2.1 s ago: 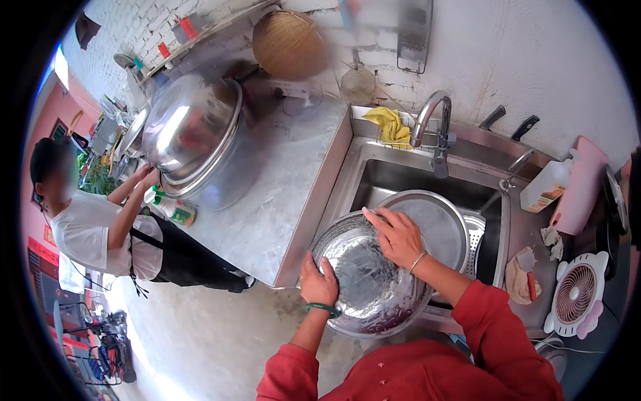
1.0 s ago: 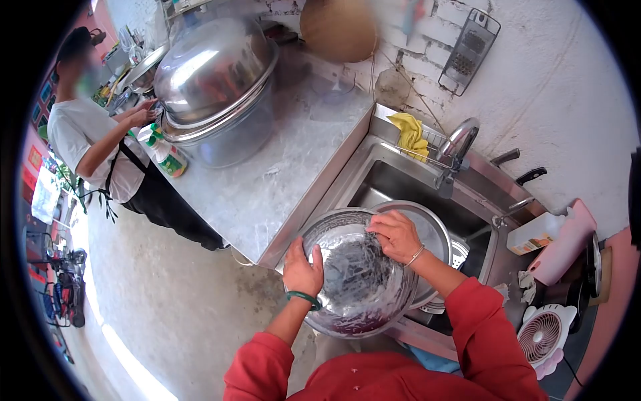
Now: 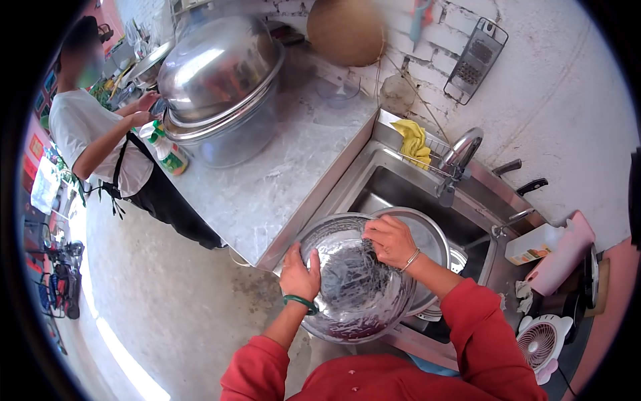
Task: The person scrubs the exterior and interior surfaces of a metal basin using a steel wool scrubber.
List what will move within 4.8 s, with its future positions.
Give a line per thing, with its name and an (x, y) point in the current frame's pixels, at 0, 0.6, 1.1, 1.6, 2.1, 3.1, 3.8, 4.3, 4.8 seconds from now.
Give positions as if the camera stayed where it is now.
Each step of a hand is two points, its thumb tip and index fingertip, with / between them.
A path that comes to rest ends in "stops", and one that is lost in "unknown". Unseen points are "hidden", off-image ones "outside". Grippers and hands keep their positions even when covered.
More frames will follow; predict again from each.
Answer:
large soapy metal basin: (353, 278) (354, 277) (355, 277) (355, 277) (355, 278) (381, 269) (379, 276) (425, 266) (424, 287)
steel wool scrubber: (373, 244) (380, 247) (376, 237) (379, 222) (303, 258) (424, 240) (432, 276) (485, 300) (496, 276)
left hand: (314, 253)/(297, 244) (313, 252)/(297, 244) (314, 253)/(295, 244) (294, 253)/(293, 247) (275, 256)/(283, 246) (342, 257)/(341, 235) (327, 259)/(321, 239) (357, 277)/(348, 255) (364, 248)/(363, 237)
right hand: (376, 240)/(368, 236) (383, 245)/(375, 242) (381, 232)/(374, 228) (373, 222)/(369, 218) (300, 278)/(291, 263) (425, 243)/(426, 235) (427, 276)/(419, 276) (478, 299)/(487, 292) (486, 281)/(487, 274)

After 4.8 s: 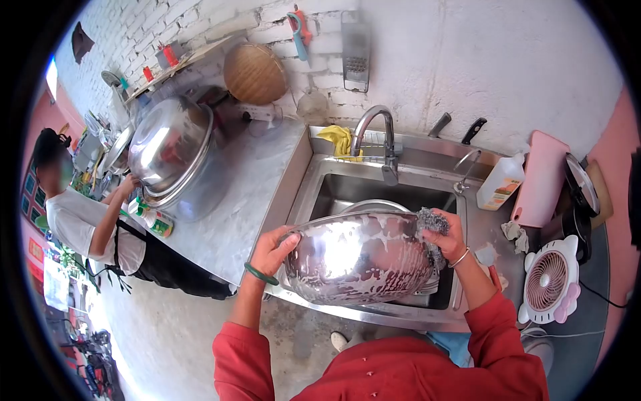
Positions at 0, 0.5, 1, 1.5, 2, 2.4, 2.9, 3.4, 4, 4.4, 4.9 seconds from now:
large soapy metal basin: (361, 257) (360, 241) (319, 231) (321, 252) (319, 263) (301, 260) (299, 253) (274, 264) (275, 267) (255, 279) (279, 266)
steel wool scrubber: (432, 225) (356, 223) (328, 220) (315, 204) (341, 188) (280, 202) (272, 201) (326, 199) (210, 284) (307, 214) (202, 264)
left hand: (297, 239)/(300, 233) (328, 240)/(325, 252) (287, 249)/(291, 265) (288, 282)/(280, 291) (265, 307)/(260, 313) (254, 291)/(254, 302) (247, 289)/(248, 297) (212, 309)/(224, 311) (228, 307)/(234, 317) (200, 320)/(209, 332) (221, 296)/(224, 306)
right hand: (421, 233)/(423, 226) (353, 239)/(358, 199) (325, 232)/(335, 193) (308, 214)/(311, 198) (331, 192)/(345, 211) (274, 209)/(304, 213) (261, 206)/(295, 218) (312, 182)/(322, 204) (210, 288)/(237, 276) (289, 191)/(293, 209) (202, 273)/(232, 268)

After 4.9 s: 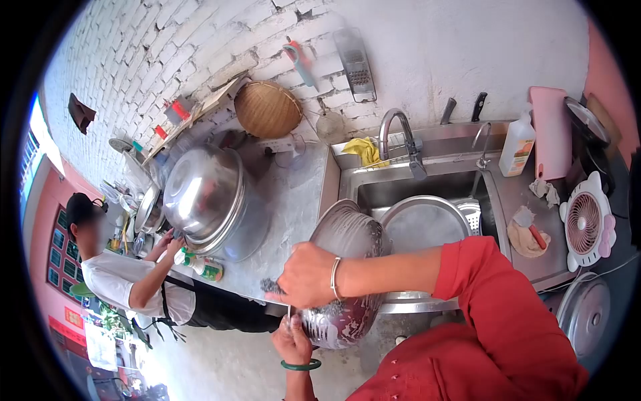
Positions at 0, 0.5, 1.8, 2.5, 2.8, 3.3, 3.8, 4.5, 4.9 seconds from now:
large soapy metal basin: (345, 275) (339, 280) (313, 272) (307, 273) (304, 273) (307, 276) (331, 278) (313, 306) (299, 298)
steel wool scrubber: (274, 288) (332, 208) (293, 324) (273, 311) (262, 291) (299, 199) (307, 201) (257, 332) (257, 331)
left hand: (295, 316)/(299, 326) (291, 320)/(294, 335) (282, 318)/(290, 316) (273, 315)/(280, 314) (273, 319)/(281, 324) (287, 320)/(291, 323) (315, 330)/(318, 328) (288, 331)/(289, 333) (285, 327)/(283, 326)
right hand: (277, 295)/(304, 285) (318, 204)/(345, 217) (298, 322)/(278, 300) (279, 316)/(261, 284) (270, 301)/(248, 271) (288, 201)/(302, 209) (289, 201)/(303, 202) (253, 340)/(266, 327) (259, 338)/(247, 324)

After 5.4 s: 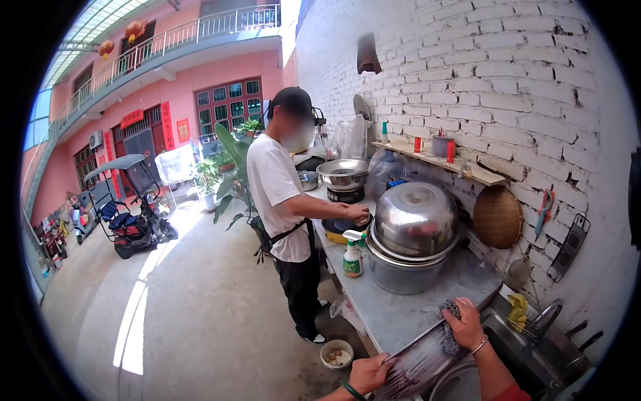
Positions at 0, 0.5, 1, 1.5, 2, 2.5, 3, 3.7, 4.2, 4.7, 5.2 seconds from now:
large soapy metal basin: (426, 361) (426, 358) (437, 361) (429, 358) (434, 363) (439, 358) (424, 353) (443, 348) (431, 353) (425, 361) (438, 359)
steel wool scrubber: (451, 315) (469, 305) (396, 358) (471, 308) (461, 309) (435, 338) (464, 327) (429, 328) (476, 314) stops
left hand: (393, 361)/(392, 360) (378, 368)/(381, 368) (395, 364)/(391, 367) (378, 370)/(381, 369) (390, 368)/(393, 366) (400, 372)/(397, 372) (365, 369)/(359, 377) (395, 360)/(389, 366) (372, 371)/(365, 377) (368, 378)/(368, 378) (396, 367)/(387, 372)
right hand: (445, 311)/(448, 305) (464, 295)/(459, 305) (385, 360)/(407, 360) (469, 291)/(464, 302) (451, 306)/(460, 317) (426, 338)/(441, 342) (464, 306)/(453, 310) (424, 331)/(439, 337) (474, 295)/(470, 312) (469, 303)/(469, 317) (462, 297)/(469, 309)

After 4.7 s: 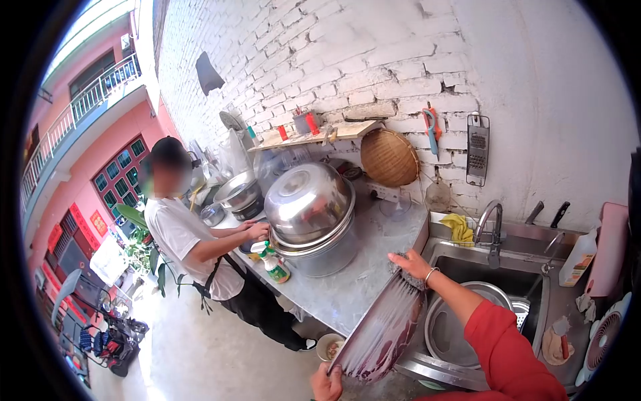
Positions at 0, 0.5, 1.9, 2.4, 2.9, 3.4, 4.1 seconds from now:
large soapy metal basin: (379, 327) (381, 324) (348, 334) (342, 333) (334, 340) (335, 336) (362, 323)
steel wool scrubber: (403, 267) (392, 269) (354, 284) (351, 282) (336, 281) (320, 316) (389, 268)
left hand: (335, 367)/(337, 366) (346, 348)/(344, 356) (327, 320)/(327, 326) (324, 319)/(324, 324) (320, 316)/(321, 321) (313, 317)/(317, 318) (329, 323)/(334, 327)
right hand: (390, 255)/(401, 266) (369, 258)/(387, 264) (334, 270)/(352, 276) (331, 268)/(349, 276) (332, 279)/(329, 263) (327, 328)/(317, 320) (393, 266)/(382, 266)

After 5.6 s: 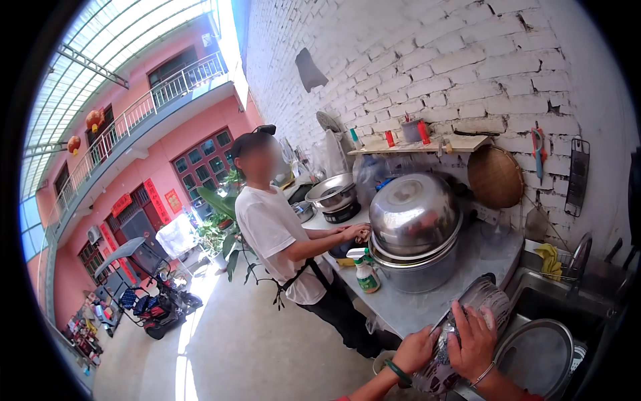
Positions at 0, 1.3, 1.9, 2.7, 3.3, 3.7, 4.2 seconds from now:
large soapy metal basin: (461, 335) (467, 331) (473, 332) (468, 330) (475, 327) (469, 327) (468, 326)
steel wool scrubber: (456, 326) (484, 308) (499, 294) (478, 322) (458, 344) (509, 303) (513, 296)
left hand: (438, 331)/(436, 332) (440, 338)/(438, 338) (436, 340)/(435, 342) (425, 334)/(420, 341) (430, 335)/(431, 338) (425, 329)/(422, 334) (421, 329)/(421, 332)
right hand: (452, 335)/(455, 308) (485, 310)/(478, 305) (498, 287)/(495, 281) (495, 316)/(485, 316) (460, 345)/(459, 335) (518, 292)/(509, 288) (509, 292)/(510, 282)

